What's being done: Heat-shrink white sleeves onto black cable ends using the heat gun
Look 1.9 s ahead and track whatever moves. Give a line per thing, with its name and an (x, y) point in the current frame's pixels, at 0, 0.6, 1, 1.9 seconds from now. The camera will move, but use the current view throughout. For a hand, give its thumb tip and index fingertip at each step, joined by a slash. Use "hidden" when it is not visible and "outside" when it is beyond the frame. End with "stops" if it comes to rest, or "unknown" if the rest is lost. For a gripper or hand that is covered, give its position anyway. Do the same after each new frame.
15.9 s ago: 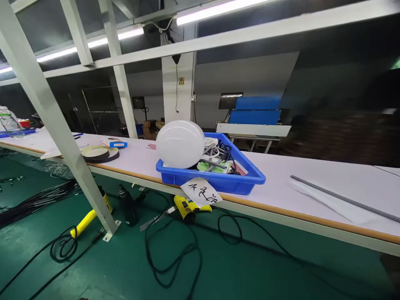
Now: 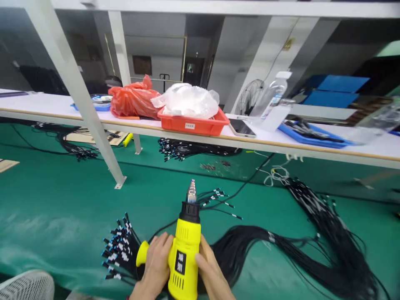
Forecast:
yellow heat gun: (184, 248) (215, 272) (206, 269) (185, 263)
left hand: (168, 247)/(174, 237) (183, 285)/(188, 258) (164, 285)/(175, 260) (161, 284)/(153, 270)

